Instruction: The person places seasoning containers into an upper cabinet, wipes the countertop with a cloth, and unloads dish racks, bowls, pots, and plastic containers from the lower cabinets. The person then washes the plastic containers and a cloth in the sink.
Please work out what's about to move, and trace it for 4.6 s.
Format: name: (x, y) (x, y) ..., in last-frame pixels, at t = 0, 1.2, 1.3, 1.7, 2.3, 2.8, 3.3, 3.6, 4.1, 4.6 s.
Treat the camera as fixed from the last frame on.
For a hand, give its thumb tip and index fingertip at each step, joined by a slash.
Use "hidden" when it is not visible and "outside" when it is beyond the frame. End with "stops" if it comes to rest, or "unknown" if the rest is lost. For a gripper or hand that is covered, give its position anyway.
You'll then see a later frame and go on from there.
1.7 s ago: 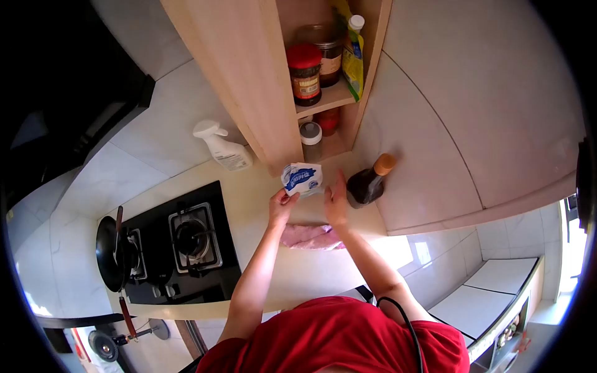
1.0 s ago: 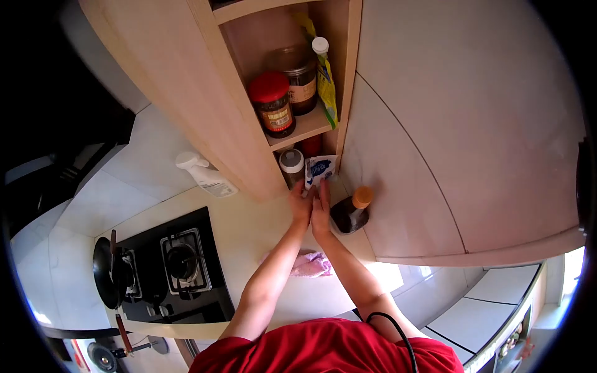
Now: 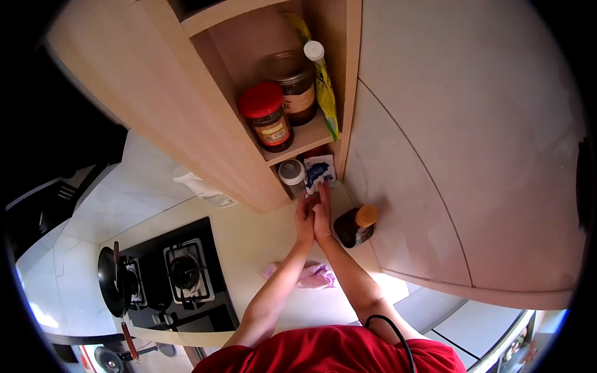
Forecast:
left hand: (314, 205)/(308, 193) (303, 197)/(311, 188) (302, 198)/(311, 189) (285, 226)/(292, 220) (307, 270)/(330, 267) outside unknown
right hand: (316, 204)/(320, 183) (315, 192)/(322, 180) (312, 190)/(316, 182) (300, 234)/(303, 219) (387, 311)/(383, 288) outside unknown

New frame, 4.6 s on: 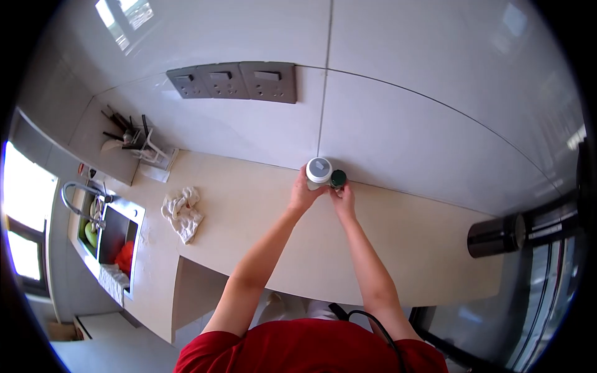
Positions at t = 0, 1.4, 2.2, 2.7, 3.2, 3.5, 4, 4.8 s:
clear seasoning jar with white lid: (318, 173) outside hidden hidden outside outside outside outside
small spice bottle with green cap: (338, 181) outside hidden hidden hidden hidden hidden hidden
left hand: (328, 188)/(312, 164) outside unknown
right hand: (328, 188)/(337, 176) outside unknown

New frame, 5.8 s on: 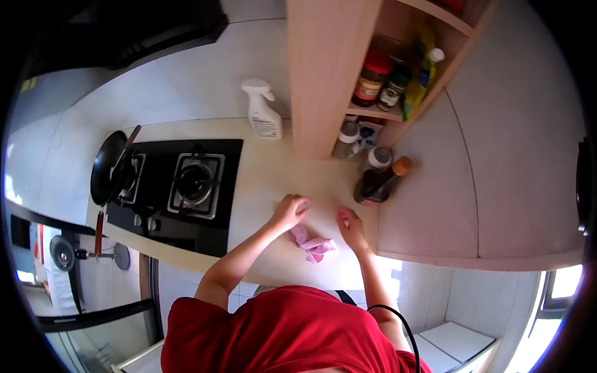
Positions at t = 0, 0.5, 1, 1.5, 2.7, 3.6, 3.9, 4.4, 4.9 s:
pink cloth: (312, 244) (297, 222) (279, 225) (283, 233) hidden hidden hidden hidden hidden
left hand: (309, 210)/(309, 201) (282, 212)/(281, 215) (232, 226)/(239, 225) (211, 315)/(214, 309) outside outside outside outside outside
right hand: (337, 217)/(339, 206) (306, 225)/(307, 218) (297, 228)/(295, 221) (251, 259)/(245, 252) (208, 370)/(205, 370) outside outside outside outside

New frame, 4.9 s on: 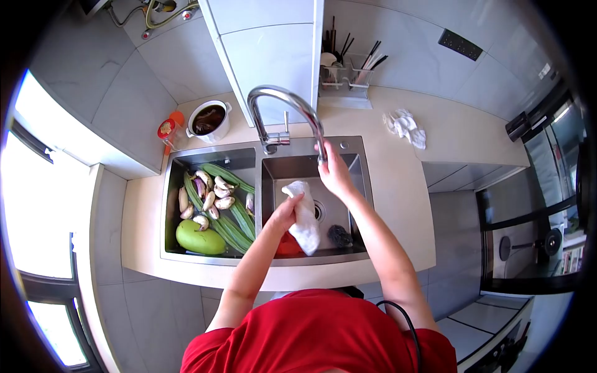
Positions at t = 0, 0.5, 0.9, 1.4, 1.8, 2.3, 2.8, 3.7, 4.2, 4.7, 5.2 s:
white cloth: (303, 216) (314, 203) (319, 196) (302, 199) (301, 192) (313, 197) (305, 205) (297, 203) (315, 212) (328, 211) (311, 234)
chrome gooseneck faucet: (284, 95) (274, 113) stops
left hand: (300, 193)/(308, 194) (301, 187)/(314, 185) (307, 184)/(315, 180) (301, 193)/(305, 193) (298, 186)/(307, 185) (305, 184)/(314, 186) (305, 181)/(304, 173) (298, 192)/(296, 188) (311, 193)/(318, 200) (340, 195)/(340, 193) (325, 214)/(317, 218)
right hand: (324, 162)/(322, 143) (285, 123)/(276, 115) (313, 149)/(308, 135) (304, 198)/(307, 188) (299, 198)/(303, 187) (306, 194)/(307, 185) (313, 189)/(315, 181) (292, 139)/(289, 131) (319, 204)/(312, 211) (328, 208)/(327, 214) (317, 237)/(321, 237)

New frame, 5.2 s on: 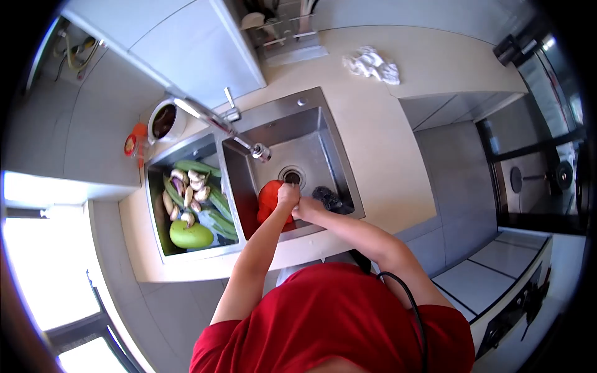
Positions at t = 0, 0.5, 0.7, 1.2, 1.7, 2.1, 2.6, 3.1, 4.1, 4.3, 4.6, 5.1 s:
white cloth: (295, 202) (334, 197) (294, 247) (254, 238) (296, 255) (344, 258) (396, 245) (370, 129) (347, 97) stops
grey cabinet door with black frame: (422, 109) (422, 109) (422, 109) (422, 109) (422, 109) (422, 109) (422, 109) (422, 109) (412, 112) (414, 112) (423, 123) (416, 157)
left hand: (298, 180)/(293, 186) (276, 227)/(265, 205) (274, 239)/(267, 221) (241, 233)/(249, 220) (284, 252)/(294, 239) (315, 238)/(319, 236) (383, 226)/(371, 217) (390, 130)/(376, 114) (444, 98)/(435, 92) (448, 96)/(444, 92) (451, 116)/(452, 118) (455, 185)/(452, 189)
right hand: (293, 207)/(299, 206) (333, 211)/(338, 186) (305, 253)/(303, 240) (247, 264)/(260, 249) (315, 261)/(312, 254) (382, 266)/(375, 263) (425, 255)/(420, 248) (441, 188)/(435, 185) (463, 93)/(461, 90) (463, 95)/(461, 90) (471, 120)/(470, 121) (469, 182)/(466, 186)

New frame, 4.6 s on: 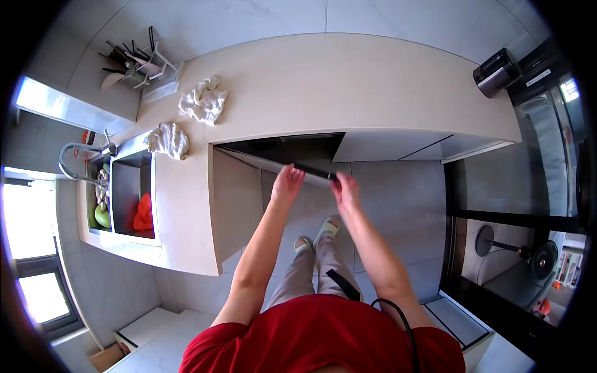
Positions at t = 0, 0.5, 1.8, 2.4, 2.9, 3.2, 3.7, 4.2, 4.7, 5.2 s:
crumpled white cloth: (203, 101) (203, 101) (203, 101) (203, 101) (203, 101) (196, 102) (199, 89) stops
grey cabinet door with black frame: (275, 166) (251, 206) (237, 204) stops
grey cabinet door with black frame: (385, 145) (385, 145) (422, 191) (441, 194) (438, 184) stops
white wire dish rack: hidden (302, 144) hidden hidden hidden hidden hidden hidden hidden (318, 133)
left hand: (292, 167)/(291, 170) (262, 256)/(260, 258) (279, 232)/(279, 233) (274, 220)/(273, 215) (190, 168)/(173, 158) (193, 161)/(179, 149) (195, 162)/(181, 149) (274, 179)/(270, 171) (266, 132)/(262, 132) (271, 118)/(264, 115)
right hand: (339, 174)/(339, 176) (277, 262)/(274, 264) (442, 212)/(440, 214) (471, 211)/(476, 208) (314, 147)/(310, 138) (207, 118)/(199, 104) (228, 121)/(220, 119) (372, 174)/(368, 173) (369, 125)/(371, 122) (359, 112)/(363, 107)

